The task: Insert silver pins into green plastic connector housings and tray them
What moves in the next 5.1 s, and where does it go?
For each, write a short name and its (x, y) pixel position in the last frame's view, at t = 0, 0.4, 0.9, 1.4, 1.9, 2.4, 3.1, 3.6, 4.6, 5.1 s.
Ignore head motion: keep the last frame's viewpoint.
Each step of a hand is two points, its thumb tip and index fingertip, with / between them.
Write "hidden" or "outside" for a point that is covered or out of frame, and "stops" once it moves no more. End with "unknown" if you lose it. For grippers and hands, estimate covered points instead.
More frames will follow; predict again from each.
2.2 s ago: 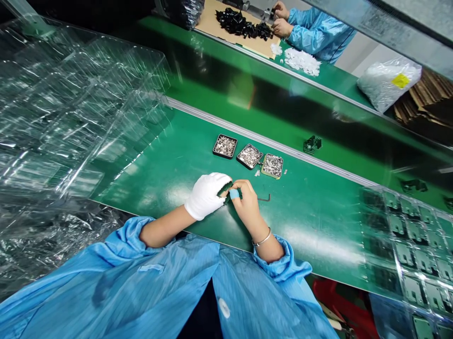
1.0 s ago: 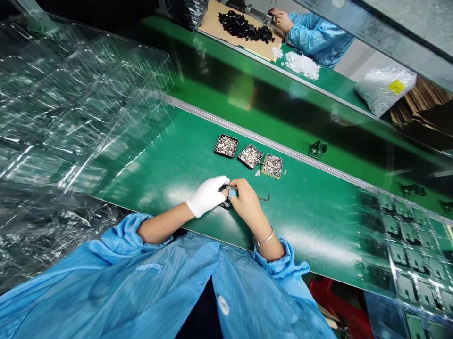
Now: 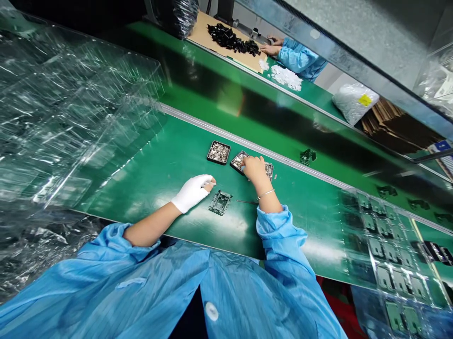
thin black L-shaped hex key: (245, 202) (245, 202) (245, 202) (245, 202) (245, 202) (245, 202) (245, 202) (234, 200) (233, 199) (256, 198)
left hand: (213, 186)/(214, 186) (212, 184)/(213, 185) (225, 195)/(222, 200) (220, 206)/(223, 190) (221, 206)/(226, 192) (221, 207)/(224, 196) (219, 196)/(221, 187) (214, 208)/(219, 191) (213, 209)/(218, 192) (220, 211)/(221, 192)
right hand: (247, 165)/(243, 165) (249, 165)/(245, 162) (224, 200)/(226, 199) (234, 201)/(230, 201) (235, 203)/(229, 202) (231, 204)/(224, 201) (231, 203)/(225, 200) (244, 203)/(237, 201) (239, 208)/(230, 206) (237, 198)/(234, 200)

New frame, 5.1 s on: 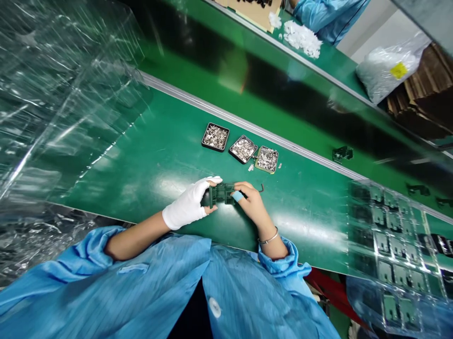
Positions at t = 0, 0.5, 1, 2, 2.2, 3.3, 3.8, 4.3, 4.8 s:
green plastic connector housing: (220, 194) (220, 194) (216, 200) (205, 207) (205, 207) (205, 207) (205, 207) (211, 198) (212, 195)
left hand: (217, 205)/(217, 184) (216, 204)/(218, 177) (212, 204)/(215, 176) (178, 158)/(182, 160) (146, 165)/(152, 162) (211, 183)/(206, 190) (213, 184)/(213, 185) (213, 186)/(219, 184) (216, 186)/(217, 179)
right hand: (236, 191)/(233, 192) (222, 205)/(216, 200) (284, 169)/(281, 167) (237, 183)/(232, 180) (236, 183)/(230, 181) (212, 193)/(199, 183) (223, 187)/(218, 186) (224, 189)/(216, 187) (219, 186)/(220, 182)

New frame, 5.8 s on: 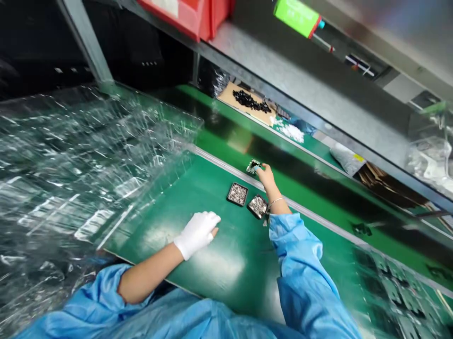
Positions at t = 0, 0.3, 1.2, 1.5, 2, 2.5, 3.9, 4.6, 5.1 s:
green plastic connector housing: (254, 168) (250, 164) (265, 174) stops
green plastic connector housing: hidden hidden (123, 120) (157, 121) (166, 109) (227, 231) (214, 235) stops
clear plastic compartment tray: (96, 151) (96, 151) (96, 151) (96, 151) (96, 151) (96, 151) (242, 149) (300, 162) (306, 169)
right hand: (255, 168)/(259, 166) (249, 154)/(248, 157) (141, 173)/(133, 167) (164, 119)/(158, 117) (162, 108)/(164, 108) (225, 247)/(220, 240) (242, 164)/(225, 162) (303, 174)/(306, 171) (294, 200)/(290, 194)

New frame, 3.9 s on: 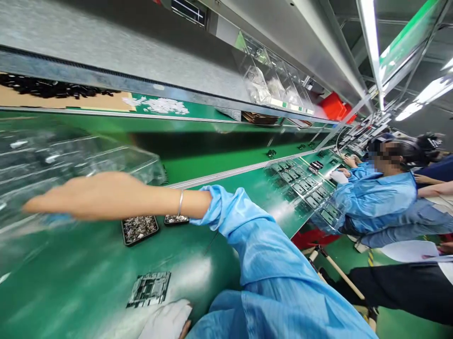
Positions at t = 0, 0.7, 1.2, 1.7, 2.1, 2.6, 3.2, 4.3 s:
green plastic connector housing: (149, 289) (149, 289) (149, 289) (156, 277) (173, 275) stops
clear plastic compartment tray: (74, 174) (188, 134) (189, 141) stops
right hand: (73, 203)/(34, 224) (202, 143)/(202, 139) (203, 176)/(197, 173) (194, 247)/(187, 250) (165, 216)/(154, 219) (151, 217)/(142, 221) (145, 220)/(135, 224) (154, 252)/(154, 252)

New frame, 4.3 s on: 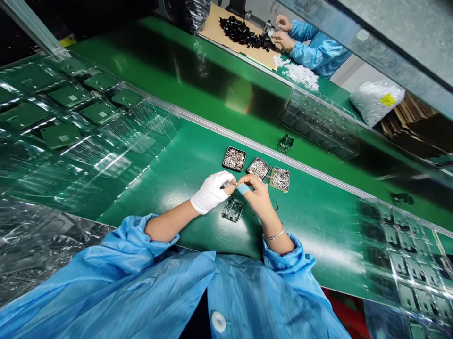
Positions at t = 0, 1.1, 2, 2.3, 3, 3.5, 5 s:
green plastic connector housing: (233, 209) (230, 208) (235, 212) (236, 213) (235, 209) (235, 212) (232, 225)
left hand: (235, 184)/(233, 185) (232, 211)/(232, 197) (233, 219)/(237, 201) (233, 220)/(237, 201) (231, 205)/(235, 199) (233, 211)/(235, 199) (221, 195)/(223, 195)
right hand: (238, 185)/(237, 185) (245, 203)/(245, 205) (242, 209)/(241, 210) (242, 209)/(241, 209) (240, 211)/(237, 209) (243, 212)/(235, 202) (265, 172)/(260, 167)

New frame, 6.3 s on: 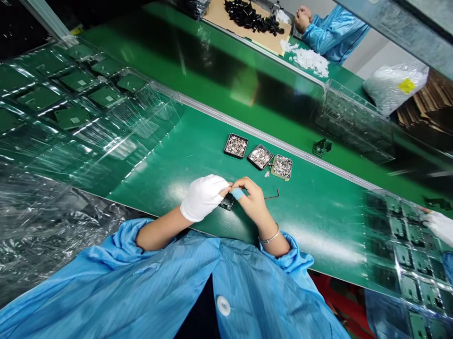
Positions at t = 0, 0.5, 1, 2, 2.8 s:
left hand: (230, 186)/(227, 190) (233, 193)/(229, 195) (238, 198)/(232, 205) (226, 206)/(229, 185) (227, 204)/(230, 192)
right hand: (233, 189)/(233, 191) (235, 192)/(235, 195) (238, 199)/(234, 200) (239, 196)/(237, 198) (237, 199)/(230, 197)

